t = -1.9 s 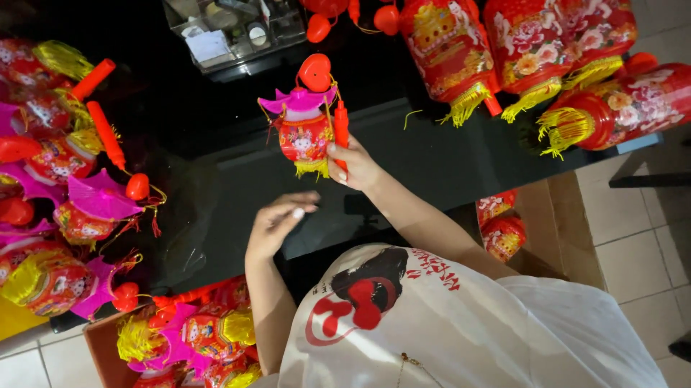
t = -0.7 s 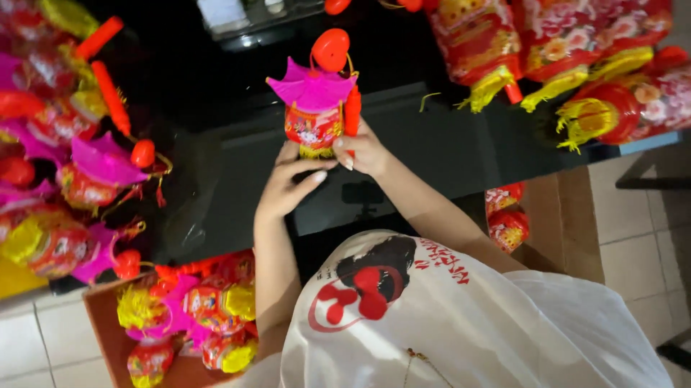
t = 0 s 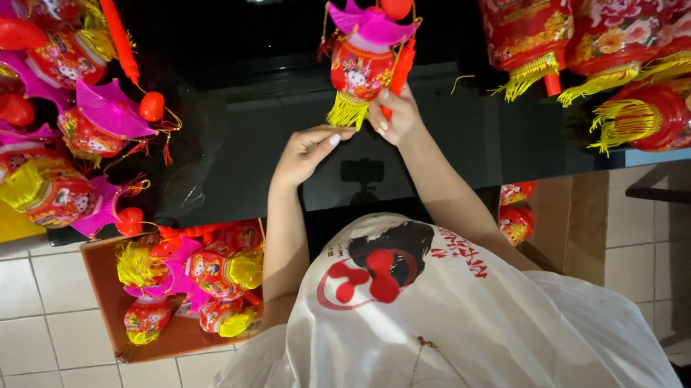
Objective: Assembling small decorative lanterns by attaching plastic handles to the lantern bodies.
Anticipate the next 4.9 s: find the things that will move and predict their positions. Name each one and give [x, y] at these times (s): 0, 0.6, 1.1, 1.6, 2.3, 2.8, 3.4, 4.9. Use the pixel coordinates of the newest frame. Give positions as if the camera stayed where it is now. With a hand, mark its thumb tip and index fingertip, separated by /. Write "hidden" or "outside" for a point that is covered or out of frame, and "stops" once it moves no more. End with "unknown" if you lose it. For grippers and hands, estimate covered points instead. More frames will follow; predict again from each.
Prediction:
small red lantern with pink roof and yellow tassel: [362, 63] [362, 71] [337, 86] [315, 84] [346, 92] [347, 98] [337, 107] [241, 125]
red plastic tube handle: [399, 75] [401, 79] [380, 88] [374, 95] [398, 82] [394, 88] [385, 93] [363, 102]
left hand: [339, 138]/[349, 137] [355, 128]/[365, 118] [355, 107]/[344, 80] [332, 104]/[317, 73] [356, 129]/[363, 133] [342, 155]/[305, 86] [344, 153]/[315, 87] [340, 85]/[348, 67]
right hand: [380, 92]/[377, 70] [377, 98]/[372, 74] [369, 102]/[366, 62] [352, 121]/[362, 121] [371, 111]/[373, 102] [371, 121]/[362, 88] [368, 128]/[362, 98] [373, 95]/[362, 110]

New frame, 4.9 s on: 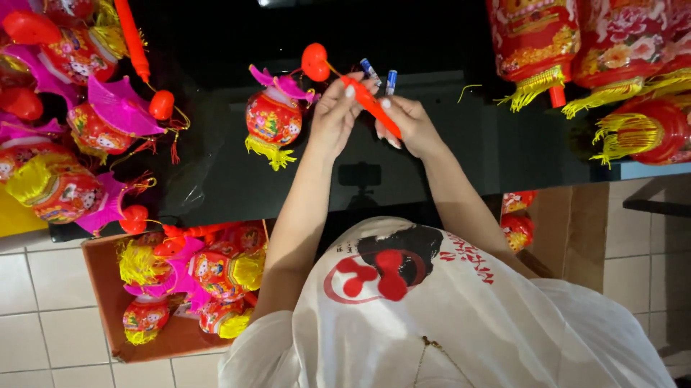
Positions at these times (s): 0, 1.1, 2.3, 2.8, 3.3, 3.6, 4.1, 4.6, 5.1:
red plastic tube handle: [374, 108] [366, 97] [364, 98] [363, 100] [350, 100] [331, 100] [336, 101] [342, 106] [347, 105]
left hand: [352, 91]/[361, 73] [326, 87]/[332, 74] [324, 86]/[330, 74] [324, 90]/[329, 74] [322, 85]/[341, 77] [310, 82]/[327, 79] [314, 84]/[333, 80] [322, 88]/[338, 95] [326, 85]/[334, 88]
right hand: [383, 101]/[373, 116] [385, 112]/[390, 94] [388, 112]/[387, 96] [384, 115]/[384, 99] [350, 132]/[360, 110] [409, 188]/[403, 166] [380, 220]/[365, 223] [432, 187]/[428, 171] [368, 71]/[377, 63]

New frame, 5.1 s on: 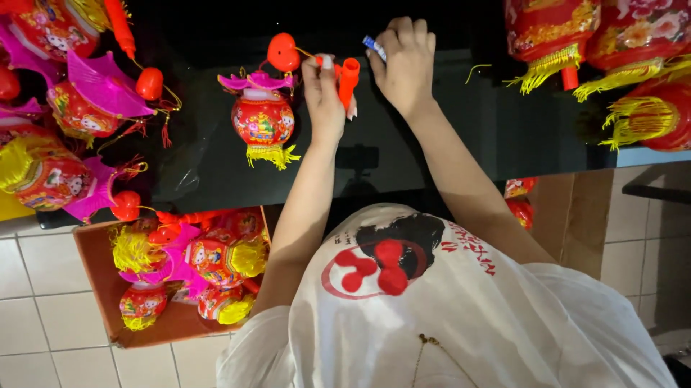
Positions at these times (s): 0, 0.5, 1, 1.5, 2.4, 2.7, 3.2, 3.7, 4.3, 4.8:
red plastic tube handle: [348, 84] [364, 87] [354, 80] [359, 84] [373, 71] [379, 71] [371, 71] stops
blue and white AA battery: [375, 47] [388, 61] hidden hidden hidden hidden hidden hidden hidden hidden
blue and white AA battery: [392, 60] [391, 59] [390, 58] [377, 54] [387, 47] [374, 43] hidden hidden hidden hidden
left hand: [325, 62]/[334, 65] [344, 63]/[344, 67] [333, 59]/[337, 65] [341, 61]/[342, 66] [347, 62]/[346, 55] [323, 34]/[329, 32] [352, 50]/[350, 37] [353, 52]/[348, 32] [354, 56]/[354, 33] [356, 60]/[356, 34]
right hand: [370, 47]/[380, 38] [378, 63]/[375, 60] [379, 62]/[390, 40] [387, 54]/[397, 39] [374, 73]/[373, 53] [377, 73]/[379, 54] [367, 78]/[369, 61] [364, 81]/[368, 65] stops

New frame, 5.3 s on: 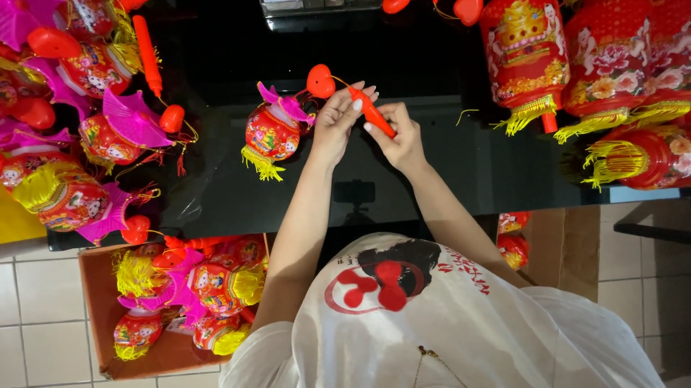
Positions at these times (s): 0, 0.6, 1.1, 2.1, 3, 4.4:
small red lantern with pink roof and yellow tassel: [274, 128] [274, 128] [274, 128] [274, 128] [317, 114] [361, 130]
red plastic tube handle: [375, 115] [374, 115] [374, 115] [375, 118] [389, 119] [394, 121]
left hand: [360, 104]/[362, 83] [362, 104]/[363, 84] [362, 105]/[363, 84] [366, 108]/[368, 88] [333, 126]/[302, 101] [345, 147]/[354, 118]
right hand: [368, 124]/[376, 111] [370, 124]/[373, 112] [373, 125]/[378, 108] [379, 122]/[371, 119] [395, 106]/[378, 111] [401, 102]/[381, 106]

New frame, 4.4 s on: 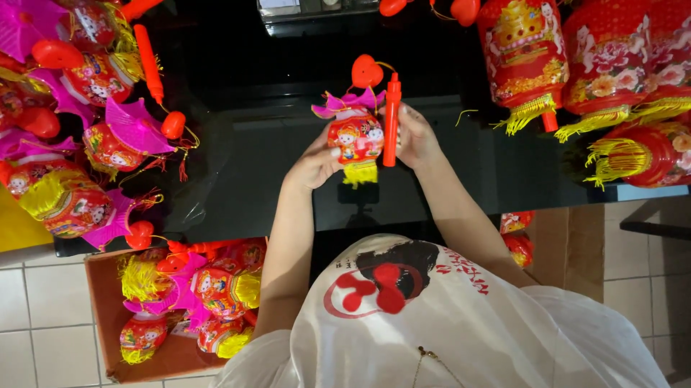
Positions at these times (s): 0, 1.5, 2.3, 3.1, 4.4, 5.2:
small red lantern with pink roof and yellow tassel: [355, 134] [347, 115] [360, 141] [359, 153] [340, 129] [273, 144]
red plastic tube handle: [392, 123] [387, 122] [396, 131] [396, 142] [399, 122] [398, 124]
left hand: [343, 149]/[352, 121] [313, 122]/[360, 118] [358, 173]/[354, 127] [350, 170]/[353, 150] [336, 143]/[317, 135] [373, 112]/[387, 89]
right hand: [398, 103]/[379, 109] [401, 101]/[377, 105] [399, 127]/[393, 112] [394, 179]/[396, 164] [406, 104]/[380, 104] [404, 117]/[396, 136]

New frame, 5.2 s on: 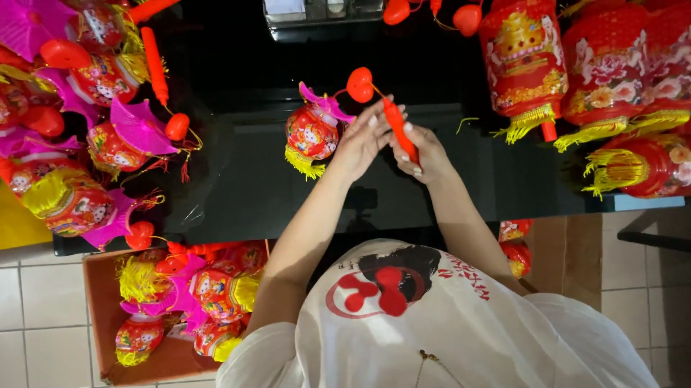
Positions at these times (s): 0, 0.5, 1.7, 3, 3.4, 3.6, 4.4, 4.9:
red plastic tube handle: [401, 131] [384, 133] [389, 127] [390, 131] [365, 159] [357, 175] [416, 121] [375, 124]
blue and white AA battery: hidden hidden hidden hidden [355, 121] [348, 128] [364, 136] [373, 136]
left hand: [377, 119]/[391, 97] [368, 120]/[369, 104] [363, 115]/[366, 102] [357, 113]/[363, 105] [343, 102]/[356, 102] [340, 101]/[355, 102] [359, 103]/[371, 106] [357, 105]/[371, 103]
right hand: [406, 125]/[398, 143] [395, 129]/[382, 136] [402, 136]/[405, 142] [395, 143]/[403, 135] [368, 172]/[363, 169] [357, 184]/[350, 177] [411, 107]/[413, 102] [365, 139]/[374, 124]

